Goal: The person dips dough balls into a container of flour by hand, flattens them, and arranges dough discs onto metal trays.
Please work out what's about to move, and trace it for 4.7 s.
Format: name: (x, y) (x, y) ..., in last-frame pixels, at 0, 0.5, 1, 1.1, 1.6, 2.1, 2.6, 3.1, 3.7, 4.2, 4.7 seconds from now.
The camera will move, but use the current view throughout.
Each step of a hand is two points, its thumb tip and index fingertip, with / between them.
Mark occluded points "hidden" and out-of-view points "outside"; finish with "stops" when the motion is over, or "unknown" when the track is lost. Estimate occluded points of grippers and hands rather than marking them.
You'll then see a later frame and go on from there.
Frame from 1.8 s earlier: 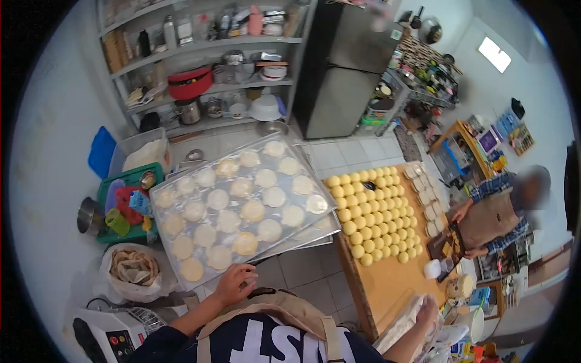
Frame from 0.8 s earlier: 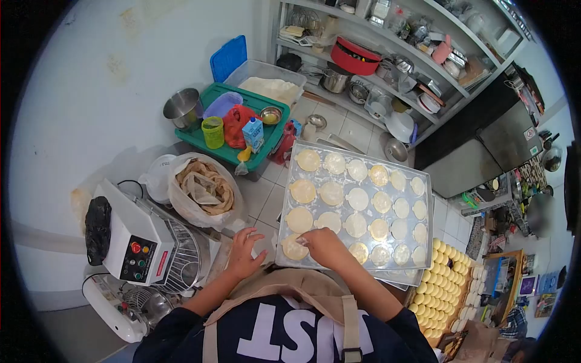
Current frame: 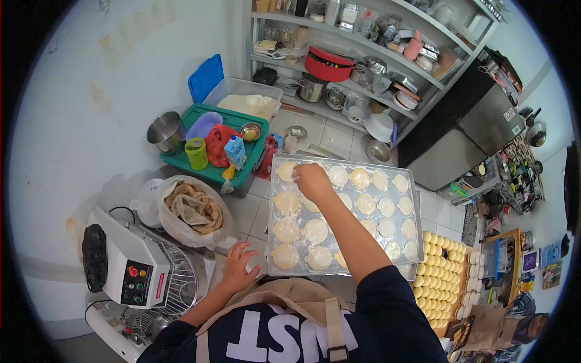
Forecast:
left hand: (259, 267)/(256, 254) (255, 273)/(252, 259) (269, 276)/(267, 263) (272, 277)/(271, 264) (328, 287)/(335, 278) (392, 332)/(402, 328) (396, 341)/(406, 338) (378, 323)/(387, 318) (312, 271)/(317, 262) (288, 265)/(289, 254) (281, 265)/(280, 254)
right hand: (301, 179)/(297, 176) (312, 151)/(310, 149) (330, 177)/(326, 172) (333, 181)/(329, 175) (411, 279)/(414, 272) outside outside outside (413, 242)/(413, 240) (423, 218)/(423, 216) (351, 159)/(351, 158)

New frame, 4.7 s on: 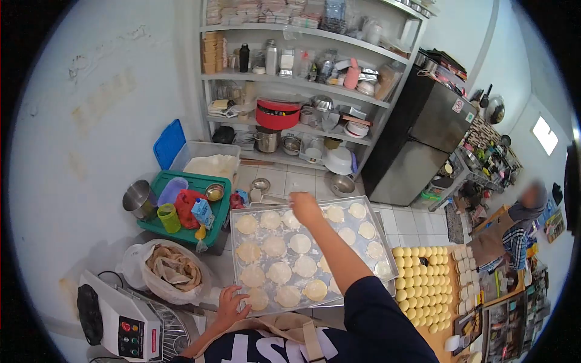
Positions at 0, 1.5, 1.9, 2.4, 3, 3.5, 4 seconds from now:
left hand: (250, 306)/(247, 297) (254, 307)/(253, 298) (258, 310)/(258, 301) (252, 313)/(250, 304) (285, 313)/(289, 304) (357, 341)/(367, 331) (380, 359)/(389, 351)
right hand: (292, 203)/(292, 202) (387, 197)/(386, 198) (370, 203)/(371, 203) (347, 206)/(348, 204) (366, 273)/(369, 249) outside outside

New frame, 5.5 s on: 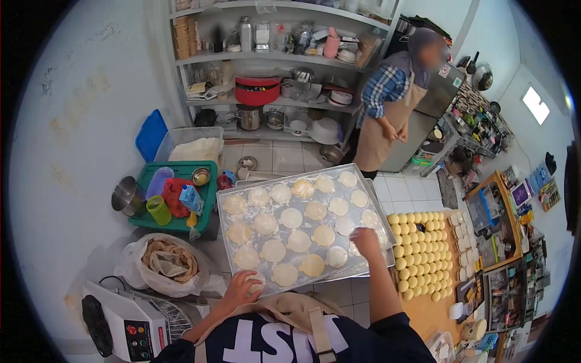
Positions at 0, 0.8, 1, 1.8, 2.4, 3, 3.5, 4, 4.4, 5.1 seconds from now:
white round discs: (443, 351) (443, 351) (443, 351) (443, 351) (443, 351) (443, 351) (453, 352) (462, 349) (482, 351) (506, 346)
left hand: (261, 293)/(260, 284) (244, 297)/(240, 288) (246, 299)/(242, 289) (366, 318)/(375, 308) (403, 352)/(408, 347) (408, 354)/(411, 349) (418, 341)/(421, 336) (414, 335)/(416, 331) (415, 319)/(417, 315) (414, 320)/(417, 316)
right hand: (355, 235)/(356, 236) (279, 173)/(278, 169) (249, 183)/(244, 178) (404, 316)/(411, 305) outside outside (433, 358)/(444, 357) (437, 354)/(449, 348) outside/(453, 361) outside

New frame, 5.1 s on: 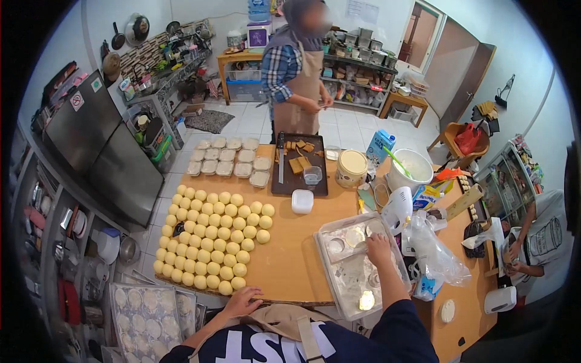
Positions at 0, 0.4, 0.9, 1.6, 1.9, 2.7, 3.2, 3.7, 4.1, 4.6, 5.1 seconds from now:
three-hole dough mold board: (353, 239) (353, 238) (360, 236) (362, 245) (365, 241) (381, 219) (370, 230) (363, 236) (360, 234) (289, 276) (289, 277)
left hand: (262, 303)/(261, 294) (270, 307)/(270, 298) (281, 305)/(280, 296) stops
right hand: (370, 246)/(369, 242) (374, 246)/(374, 241) (386, 238)/(387, 233) (377, 255)/(380, 249) (381, 250)/(383, 245) (381, 257)/(382, 249) (367, 264)/(366, 253) (364, 265)/(364, 256) (361, 265)/(359, 257) (312, 300)/(302, 293) (331, 291)/(329, 278)

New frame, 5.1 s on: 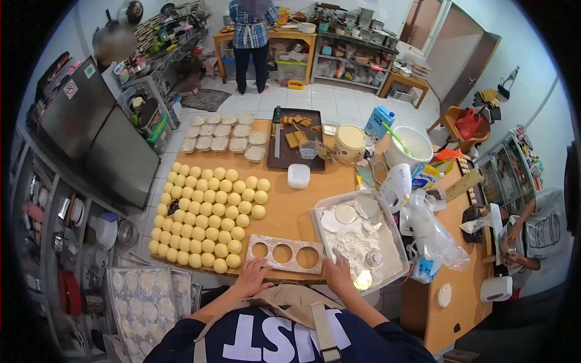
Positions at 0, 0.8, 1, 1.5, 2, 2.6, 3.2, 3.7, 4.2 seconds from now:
left hand: (272, 286)/(272, 267) (271, 287)/(275, 269) (272, 287)/(276, 270) (274, 285)/(275, 267) (275, 283)/(276, 266) (279, 283)/(278, 266) (276, 282)/(277, 267) (245, 264)/(240, 245) (176, 248)/(169, 228)
right hand: (327, 268)/(325, 255) (330, 267)/(327, 252) (333, 270)/(327, 254) (333, 268)/(327, 253) (334, 269)/(330, 256) (336, 269)/(332, 258) (305, 275)/(302, 266) (304, 274)/(303, 263) (305, 262)/(309, 252)

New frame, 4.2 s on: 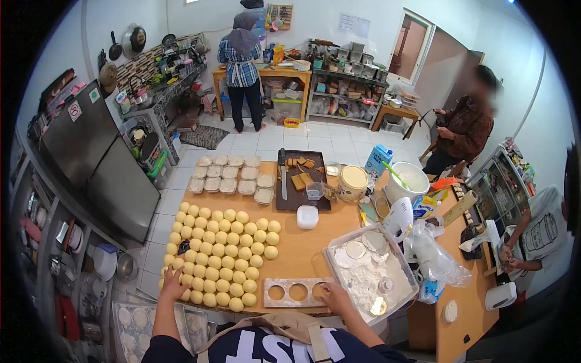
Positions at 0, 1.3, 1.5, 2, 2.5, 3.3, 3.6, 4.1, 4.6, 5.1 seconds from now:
yellow dough ball: (163, 283) (165, 283) (166, 284) (165, 286) (166, 286) (164, 287) (161, 287) (148, 282) (320, 271) (367, 277)
round dough press with knob: (386, 285) (386, 285) (386, 285) (386, 285) (386, 285) (386, 285) (386, 285) (386, 285) (385, 281) (395, 273)
left hand: (190, 287)/(183, 268) (169, 289)/(166, 274) (170, 290)/(168, 277) (167, 294)/(169, 280) (168, 293)/(170, 280) (164, 293)/(164, 282) (161, 292)/(160, 282) (147, 288)/(147, 277) (312, 277)/(323, 268) (364, 289)/(367, 278)
right hand: (320, 296)/(323, 287) (363, 300)/(368, 292) (361, 305)/(366, 296) (360, 305)/(359, 296) (360, 299)/(361, 293) (363, 294)/(365, 287) (357, 295)/(356, 287) (365, 287)/(365, 286) (387, 271)/(383, 268) (393, 278)/(393, 269)

